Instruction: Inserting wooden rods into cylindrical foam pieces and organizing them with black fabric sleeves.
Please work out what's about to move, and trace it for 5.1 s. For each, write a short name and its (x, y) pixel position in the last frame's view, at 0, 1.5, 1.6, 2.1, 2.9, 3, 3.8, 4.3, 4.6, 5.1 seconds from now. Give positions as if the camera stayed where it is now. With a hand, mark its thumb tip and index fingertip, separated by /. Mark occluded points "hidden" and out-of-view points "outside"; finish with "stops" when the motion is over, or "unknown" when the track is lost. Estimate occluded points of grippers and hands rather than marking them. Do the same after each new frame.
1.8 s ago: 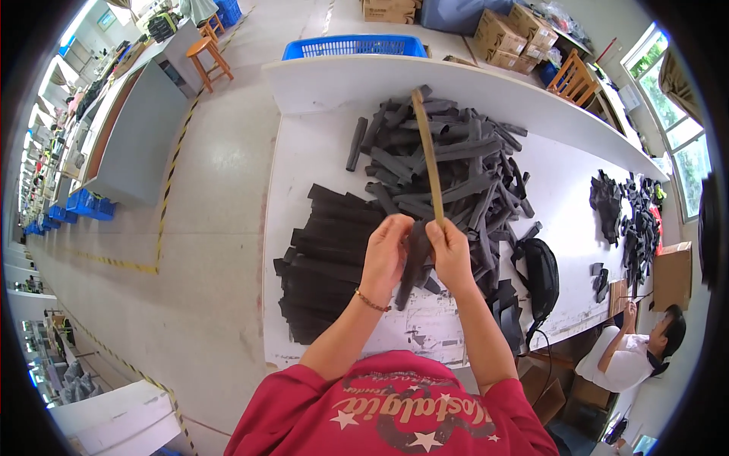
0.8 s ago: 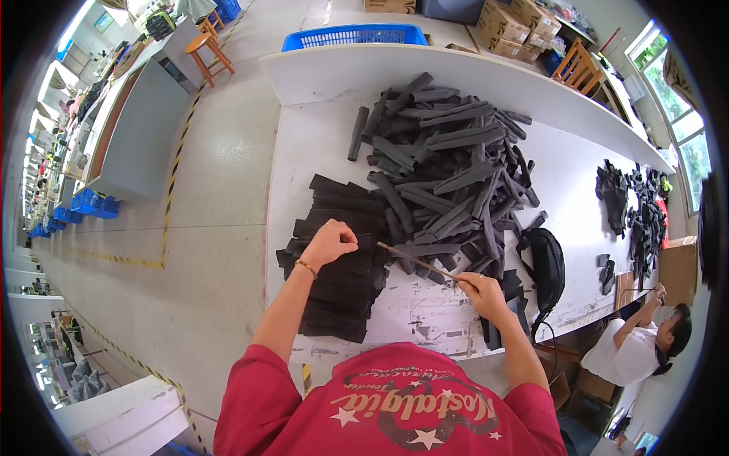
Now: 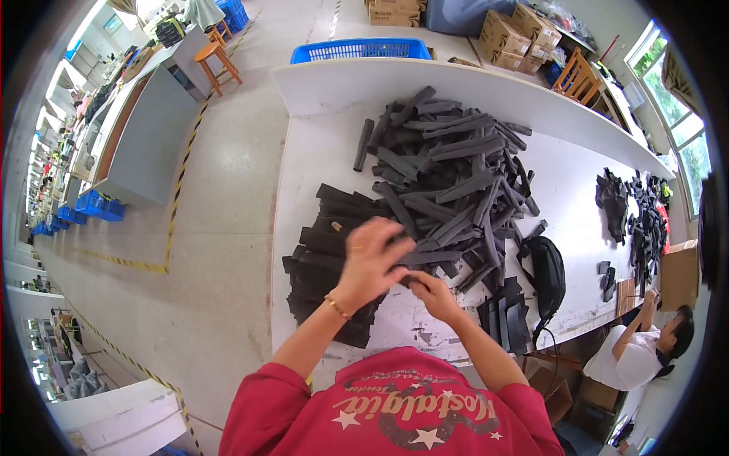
flat wooden stick: (382, 260) (405, 305) (411, 296) (411, 305) (419, 299) (419, 301) (402, 307) (423, 307) (413, 315) (437, 302)
dark fabric sleeve: (376, 253) (379, 261) (387, 258) (380, 266) (392, 258) (397, 265) (372, 260) (397, 269) (386, 268) (412, 263)
left hand: (393, 265)/(390, 247) (364, 239)/(380, 247) (375, 236)/(394, 241) (356, 238)/(379, 237) (360, 237)/(393, 238) (382, 247)/(407, 250) (369, 245)/(382, 254) (342, 249)/(361, 254) (380, 250)/(390, 261) (368, 259)/(382, 265)
right hand: (412, 287)/(407, 277) (429, 342)/(424, 341) (433, 335)/(427, 335) (442, 347)/(435, 349) (443, 342)/(433, 348) (439, 338)/(431, 341) (429, 351)/(425, 350) (451, 354)/(444, 356) (438, 360)/(437, 360) (464, 349)/(455, 356)

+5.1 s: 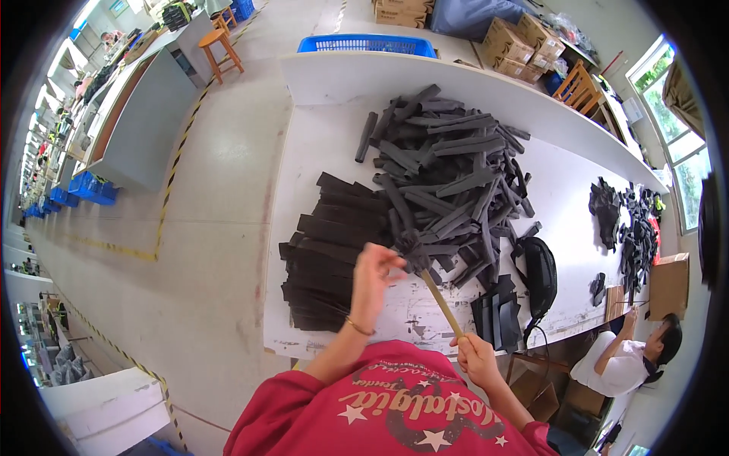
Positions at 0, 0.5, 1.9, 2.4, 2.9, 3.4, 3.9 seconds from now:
flat wooden stick: (436, 293) (418, 302) (404, 257) (404, 269) (401, 294) (398, 296) (418, 297)
dark fabric sleeve: (413, 253) (395, 251) (406, 255) (400, 255) (383, 260) (373, 248) (402, 252)
left hand: (372, 246)/(385, 252) (383, 233)/(396, 249) (399, 232)/(405, 232) (393, 232)/(395, 234) (349, 206)/(358, 204) (367, 233)/(379, 245) (404, 248)/(415, 253)
right hand: (461, 341)/(453, 348) (441, 350)/(441, 349) (417, 301)/(414, 295) (416, 310)/(414, 304) (426, 340)/(420, 336) (426, 341)/(421, 337) (430, 328)/(420, 330)

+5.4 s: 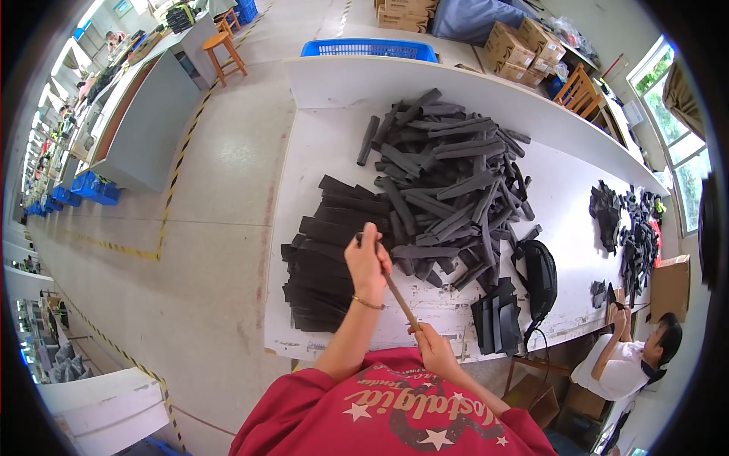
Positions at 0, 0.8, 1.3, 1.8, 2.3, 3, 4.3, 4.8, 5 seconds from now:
flat wooden stick: (395, 292) (411, 308) (417, 287) (417, 286) (418, 287) (432, 279) (467, 254) (497, 181) (494, 193)
dark fabric sleeve: (368, 241) (387, 255) (403, 251) (393, 248) (399, 250) (372, 250) (419, 272) (454, 204) (453, 182)
left hand: (367, 224)/(377, 240) (386, 239)/(394, 246) (391, 236)/(411, 240) (399, 258)/(400, 253) (387, 246)/(393, 250) (357, 218)/(363, 229) (406, 245)/(416, 259) (413, 277)/(415, 290) (375, 251)/(375, 249)
right hand: (418, 333)/(412, 329) (437, 352)/(434, 345) (430, 315)/(420, 312) (427, 304)/(426, 298) (429, 308)/(425, 308) (421, 303)/(426, 293) (442, 259)/(443, 253) (480, 181)/(486, 179) (468, 188)/(475, 176)

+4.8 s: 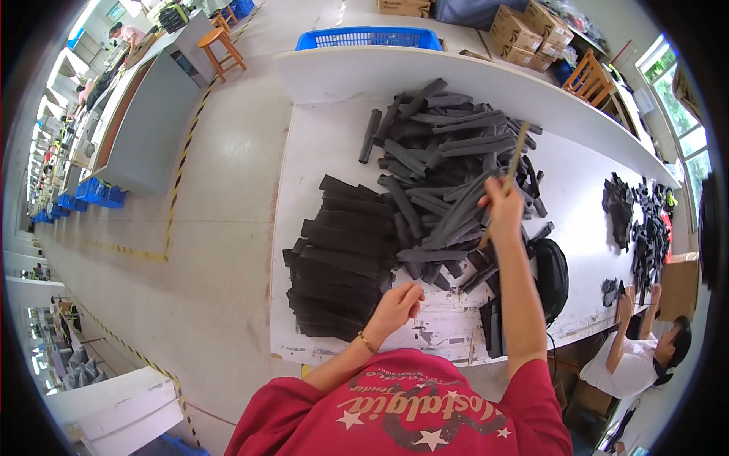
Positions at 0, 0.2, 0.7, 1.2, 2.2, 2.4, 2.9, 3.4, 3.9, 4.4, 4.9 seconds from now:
flat wooden stick: (508, 182) (504, 193) (497, 211) (467, 231) (442, 287) (422, 300) (402, 280) (395, 274) (399, 286) (415, 307) (408, 303)
dark fabric sleeve: (461, 211) (460, 186) (466, 189) (464, 203) stops
dark fabric sleeve: hidden hidden (372, 205) (376, 204) (348, 233) (348, 233) (372, 246) (391, 275) (393, 275) (398, 279) (392, 268)
left hand: (418, 286)/(421, 299) (379, 259)/(378, 257) (371, 198)/(372, 195) (377, 201)/(380, 197) (360, 228)/(370, 229) (359, 228)/(369, 230) (387, 257)/(396, 256) (383, 255)/(392, 250) (386, 245)/(392, 245) (388, 237)/(397, 234) (382, 240)/(389, 253)
right hand: (489, 182)/(496, 179) (477, 190)/(485, 177) (477, 207)/(468, 193) (481, 240)/(479, 235) (435, 306)/(430, 301) (431, 318)/(424, 316) (414, 304)/(409, 306) (413, 304)/(414, 290) (412, 318)/(410, 317) (428, 345)/(426, 350) (420, 339)/(417, 345)

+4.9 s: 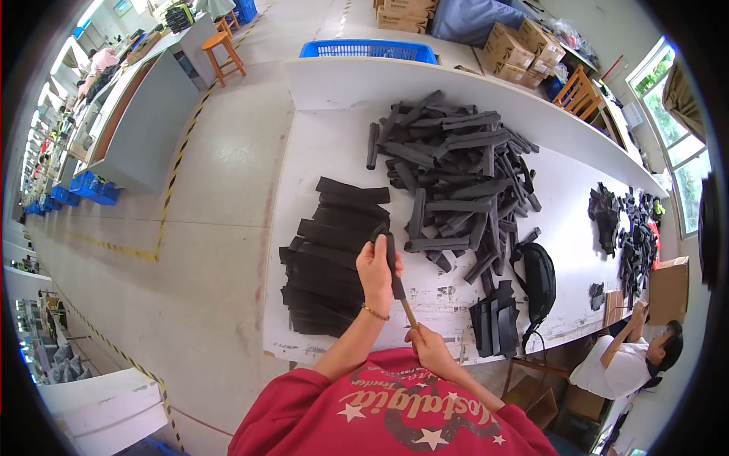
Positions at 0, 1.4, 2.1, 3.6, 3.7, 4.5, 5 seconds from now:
flat wooden stick: (403, 299) (457, 225) (511, 168) (514, 179) (504, 180) (411, 246) (396, 259)
dark fabric sleeve: (390, 262) (421, 266) (413, 276) (463, 228) (474, 217) (463, 216) (463, 216)
dark fabric sleeve: (353, 192) (353, 192) (353, 192) (353, 192) (353, 192) (339, 199) (349, 206)
left hand: (381, 235)/(388, 247) (415, 281)/(400, 283) (416, 304)/(415, 320) (435, 304)/(435, 306) (419, 283)/(420, 284) (361, 209)/(354, 203) (358, 302)/(358, 274)
right hand: (415, 334)/(412, 341) (444, 280)/(442, 278) (496, 209)/(486, 214) (480, 207)/(477, 212) (494, 205)/(494, 207) (427, 271)/(428, 269) (414, 286)/(412, 283)

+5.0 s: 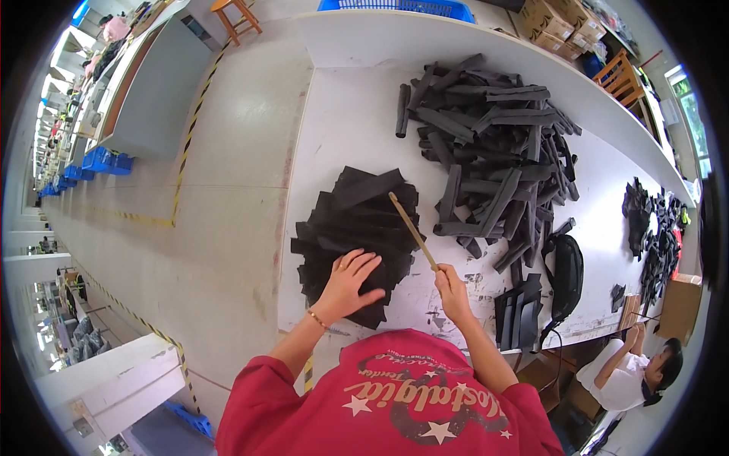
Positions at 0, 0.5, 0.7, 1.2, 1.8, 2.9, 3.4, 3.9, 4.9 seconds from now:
flat wooden stick: (421, 243) (437, 251) (455, 257) (452, 269) (396, 259) (415, 277) (438, 315) (457, 258) (527, 197)
dark fabric sleeve: hidden (365, 232) (365, 231) (364, 229) (383, 251) (408, 257) (378, 245) (416, 301) (466, 272)
left hand: (378, 291)/(380, 262) (385, 237)/(388, 225) (383, 239)/(382, 230) (382, 235)/(382, 228) (380, 229)/(378, 217) (409, 227)/(417, 226) (343, 185)/(367, 193) (411, 242)/(409, 266) (443, 315)/(446, 326)
right hand: (439, 275)/(437, 270) (450, 285)/(449, 278) (465, 288)/(466, 281) (479, 293)/(480, 286) (422, 291)/(420, 280) (421, 305)/(421, 307) (468, 355)/(471, 353) (441, 316)/(455, 291) (499, 222)/(493, 228)

